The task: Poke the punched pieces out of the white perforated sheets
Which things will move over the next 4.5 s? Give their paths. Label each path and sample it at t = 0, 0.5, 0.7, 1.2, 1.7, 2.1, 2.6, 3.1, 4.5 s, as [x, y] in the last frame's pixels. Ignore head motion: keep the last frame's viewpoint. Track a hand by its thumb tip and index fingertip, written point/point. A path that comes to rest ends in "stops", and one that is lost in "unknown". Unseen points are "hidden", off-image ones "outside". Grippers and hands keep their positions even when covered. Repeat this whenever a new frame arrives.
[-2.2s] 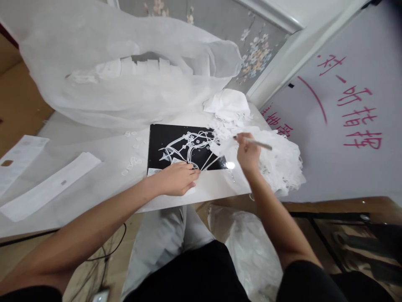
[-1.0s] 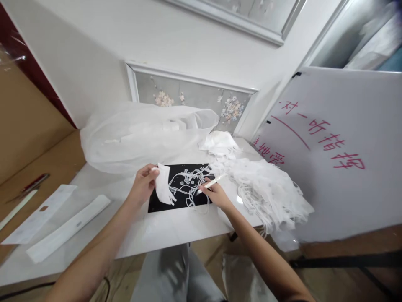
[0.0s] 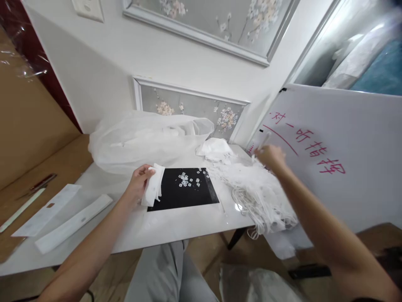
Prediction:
white pen-shaped craft knife: [224, 167] [217, 175] [214, 178] stops
stack of white strips: [154, 185] [165, 175] [168, 174] [177, 172] [180, 175] [183, 174] [98, 201] [75, 223] [69, 215]
left hand: [155, 170]/[151, 171] [165, 162]/[164, 158] [166, 161]/[166, 160] [160, 160]/[165, 158] [171, 174]/[174, 169] [175, 175]/[177, 167] [87, 204]/[93, 196] [61, 234]/[57, 234] [61, 219]/[50, 228]

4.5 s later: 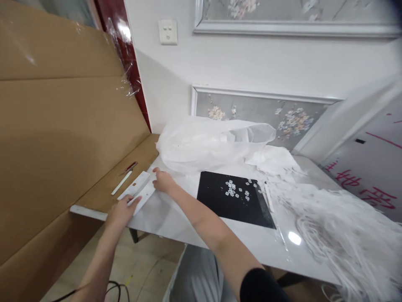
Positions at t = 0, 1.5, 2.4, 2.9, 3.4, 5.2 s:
white perforated sheet: [272, 159] [272, 159] [286, 147] [311, 105] [249, 186] [236, 227]
left hand: [140, 196]/[133, 200] [286, 176]/[284, 165] [316, 126]/[305, 127] [390, 53]/[385, 44] [243, 129]/[229, 138] [226, 248]/[225, 236]

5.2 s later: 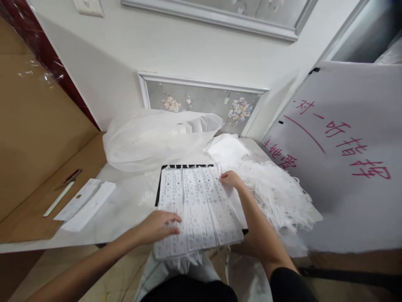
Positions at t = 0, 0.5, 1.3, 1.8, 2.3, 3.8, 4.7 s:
white pen-shaped craft knife: hidden hidden [244, 154] [196, 151] [191, 176] [184, 165] [185, 180]
white perforated sheet: [197, 210] [197, 210] [207, 204] [195, 203] stops
left hand: [181, 232]/[183, 222] [221, 206]/[226, 201] [238, 196]/[238, 193] [179, 175]/[183, 177] [173, 179]/[176, 173] [171, 177]/[174, 174] [174, 182]/[174, 174]

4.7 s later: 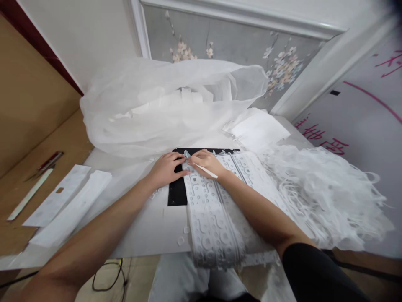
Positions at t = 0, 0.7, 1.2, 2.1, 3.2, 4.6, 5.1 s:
white pen-shaped craft knife: [204, 169] [218, 148] [220, 152] [217, 152] [216, 163] [215, 191] [218, 184]
right hand: [191, 163]/[189, 164] [204, 151]/[202, 151] [206, 156]/[205, 155] [205, 156]/[204, 157] [205, 156]/[202, 156] [196, 184]/[194, 185] [200, 178]/[196, 179]

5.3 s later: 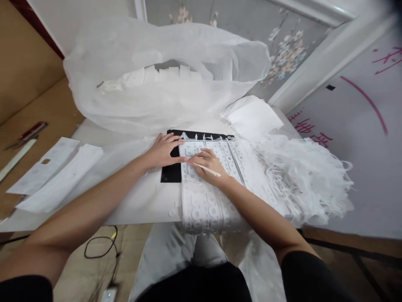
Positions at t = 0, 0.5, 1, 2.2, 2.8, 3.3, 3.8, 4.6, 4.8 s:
white pen-shaped craft knife: [206, 169] [204, 166] [231, 157] [264, 150] [216, 175] [210, 189] [210, 202] [233, 176] [233, 177]
left hand: [187, 160]/[186, 142] [187, 166]/[186, 140] [185, 166]/[186, 139] [186, 170]/[186, 140] [187, 181]/[195, 154] [187, 182]/[195, 154] [188, 187]/[195, 153] unknown
right hand: [192, 162]/[187, 164] [197, 156]/[192, 155] [210, 157]/[208, 159] [243, 142]/[239, 140] [195, 179]/[193, 179] [193, 185]/[189, 184] [198, 179]/[190, 179] [210, 180]/[208, 180] [210, 180]/[208, 180]

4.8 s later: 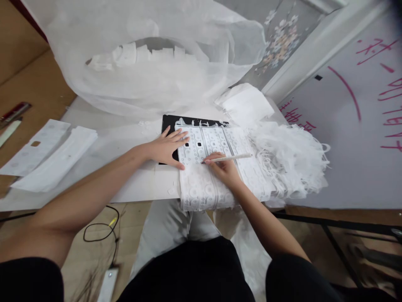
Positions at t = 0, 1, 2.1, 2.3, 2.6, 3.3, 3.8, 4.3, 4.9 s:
white pen-shaped craft knife: [227, 158] [242, 148] [221, 123] [222, 122] [220, 124] [221, 123] [214, 133] [233, 121] [230, 123]
left hand: [184, 168]/[192, 137] [188, 168]/[192, 158] [191, 163]/[186, 167] [194, 156]/[188, 161] [192, 138]/[188, 141] [202, 132]/[197, 131] [209, 137]/[204, 124] [210, 140]/[207, 128] [210, 140]/[207, 128]
right hand: [207, 161]/[204, 162] [223, 145]/[218, 147] [214, 123]/[210, 126] [213, 123]/[210, 126] [212, 124]/[209, 126] [211, 124]/[208, 127] [208, 129]/[203, 128] [227, 120]/[222, 124] [223, 123]/[218, 126]

